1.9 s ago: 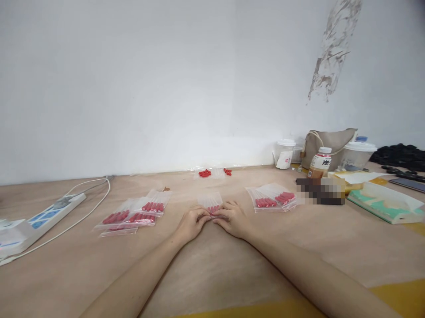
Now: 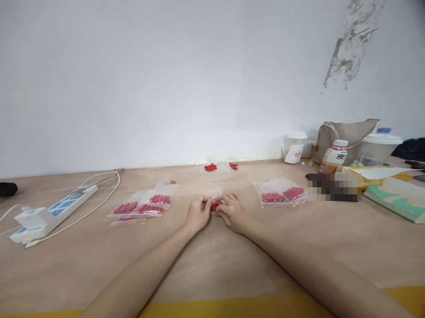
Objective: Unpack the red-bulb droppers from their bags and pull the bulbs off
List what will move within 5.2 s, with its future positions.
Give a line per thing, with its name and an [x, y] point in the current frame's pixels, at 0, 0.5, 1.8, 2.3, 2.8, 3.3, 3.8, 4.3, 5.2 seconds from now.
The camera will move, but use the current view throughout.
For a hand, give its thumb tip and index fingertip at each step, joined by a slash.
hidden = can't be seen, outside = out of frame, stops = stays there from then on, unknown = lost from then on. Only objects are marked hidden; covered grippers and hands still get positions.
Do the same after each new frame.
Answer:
clear zip bag: [214, 198] [218, 209] [215, 207] [215, 208] [215, 207] [211, 203] stops
three red-bulb droppers: hidden hidden hidden hidden [224, 203] [245, 190] [237, 200] stops
left hand: [212, 201]/[214, 205] [210, 204]/[214, 197] [214, 215]/[216, 199] [214, 215]/[216, 200] [214, 214]/[216, 201] [208, 209]/[207, 199] stops
right hand: [218, 211]/[217, 213] [233, 210]/[228, 212] [222, 212]/[222, 201] [222, 210]/[222, 207] [223, 209]/[224, 203] [248, 187]/[249, 186] [236, 207]/[233, 203] [234, 206]/[237, 204] [235, 206]/[241, 203]

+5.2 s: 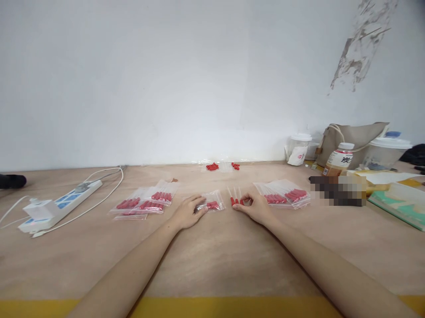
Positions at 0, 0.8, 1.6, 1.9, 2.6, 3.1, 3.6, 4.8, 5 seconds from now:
clear zip bag: [212, 202] [211, 209] [209, 206] [200, 200] [189, 195] [182, 201] stops
clear zip bag: [272, 194] [272, 194] [272, 194] [272, 194] [272, 194] [272, 194] [270, 194] [237, 192] [220, 200]
pair of red-bulb droppers: hidden [216, 211] [232, 193] [251, 181] [248, 199] stops
left hand: [208, 208]/[207, 199] [211, 213]/[213, 202] [203, 216]/[203, 202] [198, 203]/[195, 199] [202, 197]/[196, 193] [180, 188]/[177, 188] [180, 197]/[176, 192] [218, 192]/[221, 193] [209, 195]/[207, 189]
right hand: [236, 206]/[242, 203] [219, 219]/[217, 211] [234, 196]/[237, 191] [252, 185]/[254, 182] [254, 205]/[246, 202] [256, 208]/[245, 200] [274, 204]/[273, 201] [246, 192]/[245, 188] [234, 198]/[231, 198]

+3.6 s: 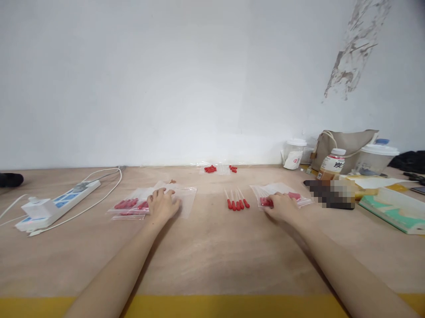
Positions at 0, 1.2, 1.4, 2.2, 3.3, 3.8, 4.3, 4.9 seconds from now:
clear zip bag: [265, 196] [233, 194] [217, 201] [202, 205] [206, 204] [208, 203] [211, 211] [217, 222]
left hand: [178, 198]/[174, 194] [215, 194]/[218, 195] [207, 197]/[205, 191] [218, 218]/[216, 218] [217, 217]/[217, 216] [216, 212]/[218, 217] [209, 205]/[212, 206] [203, 227]/[209, 218]
right hand: [269, 207]/[268, 203] [242, 195]/[242, 191] [231, 200]/[227, 200] [230, 219]/[229, 220] [221, 213]/[221, 213] [219, 214]/[216, 215] [227, 222]/[223, 224] [225, 223]/[221, 217]

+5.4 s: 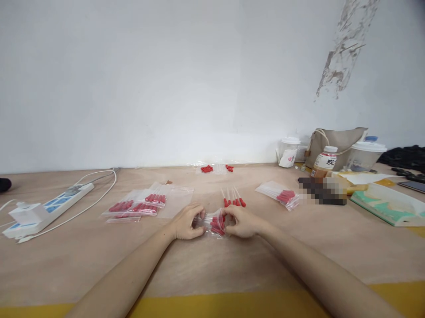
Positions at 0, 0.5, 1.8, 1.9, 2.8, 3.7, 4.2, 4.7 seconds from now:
small bunch of red-bulb droppers: hidden [223, 222] [258, 187] [257, 191] [249, 200] stops
left hand: [203, 228]/[202, 221] [205, 227]/[203, 220] [203, 215]/[212, 206] [208, 218]/[214, 207] [214, 223]/[219, 207] [207, 227]/[216, 214] [210, 228]/[216, 210] [209, 227]/[215, 207]
right hand: [225, 232]/[220, 225] [223, 232]/[219, 224] [258, 189]/[258, 185] [254, 194]/[255, 189] [246, 207]/[247, 200] [228, 224]/[223, 223] [221, 221]/[218, 226] [221, 236]/[216, 225]

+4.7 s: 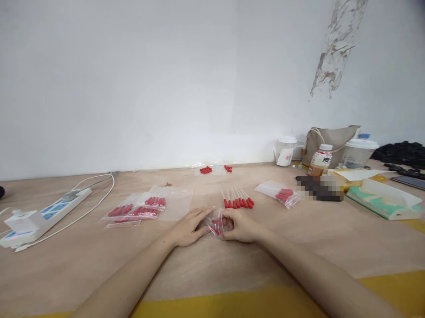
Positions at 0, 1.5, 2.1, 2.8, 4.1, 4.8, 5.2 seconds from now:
clear zip bag: [212, 223] [208, 232] [206, 233] [178, 205] [181, 196] [180, 202] [180, 202]
clear zip bag of droppers: [278, 193] [278, 193] [278, 193] [278, 193] [248, 183] [218, 230] [211, 233]
pair of red-bulb droppers: [218, 223] [239, 213] [259, 183] [238, 200] hidden hidden hidden
left hand: [210, 228]/[216, 208] [208, 233]/[212, 210] [206, 216]/[206, 210] [172, 199]/[166, 188] [190, 204]/[189, 198] [214, 235]/[219, 214] [216, 220]/[225, 213]
right hand: [222, 236]/[217, 226] [243, 217]/[238, 212] [263, 180]/[263, 178] [238, 201]/[235, 201] [268, 175]/[263, 180] [229, 228]/[225, 222] [221, 226]/[227, 214]

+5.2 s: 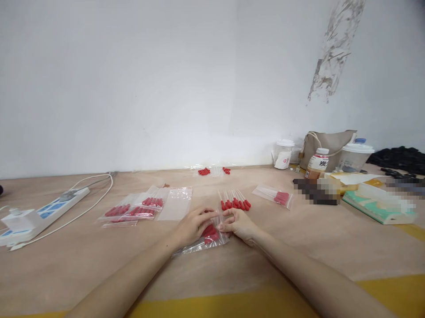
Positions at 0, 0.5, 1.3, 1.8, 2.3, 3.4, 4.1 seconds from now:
clear zip bag of droppers: [206, 235] [208, 238] [208, 233] [205, 234] [201, 242] [211, 227] [213, 229]
left hand: [212, 221]/[221, 215] [218, 226]/[223, 226] [212, 221]/[217, 222] [210, 218]/[216, 219] [217, 224]/[214, 228] [205, 237]/[209, 213] [204, 238]/[212, 220]
right hand: [216, 228]/[223, 216] [216, 228]/[224, 217] [224, 223]/[224, 214] [221, 222]/[218, 224] [219, 226]/[222, 231] [219, 236]/[215, 224] [225, 230]/[227, 221]

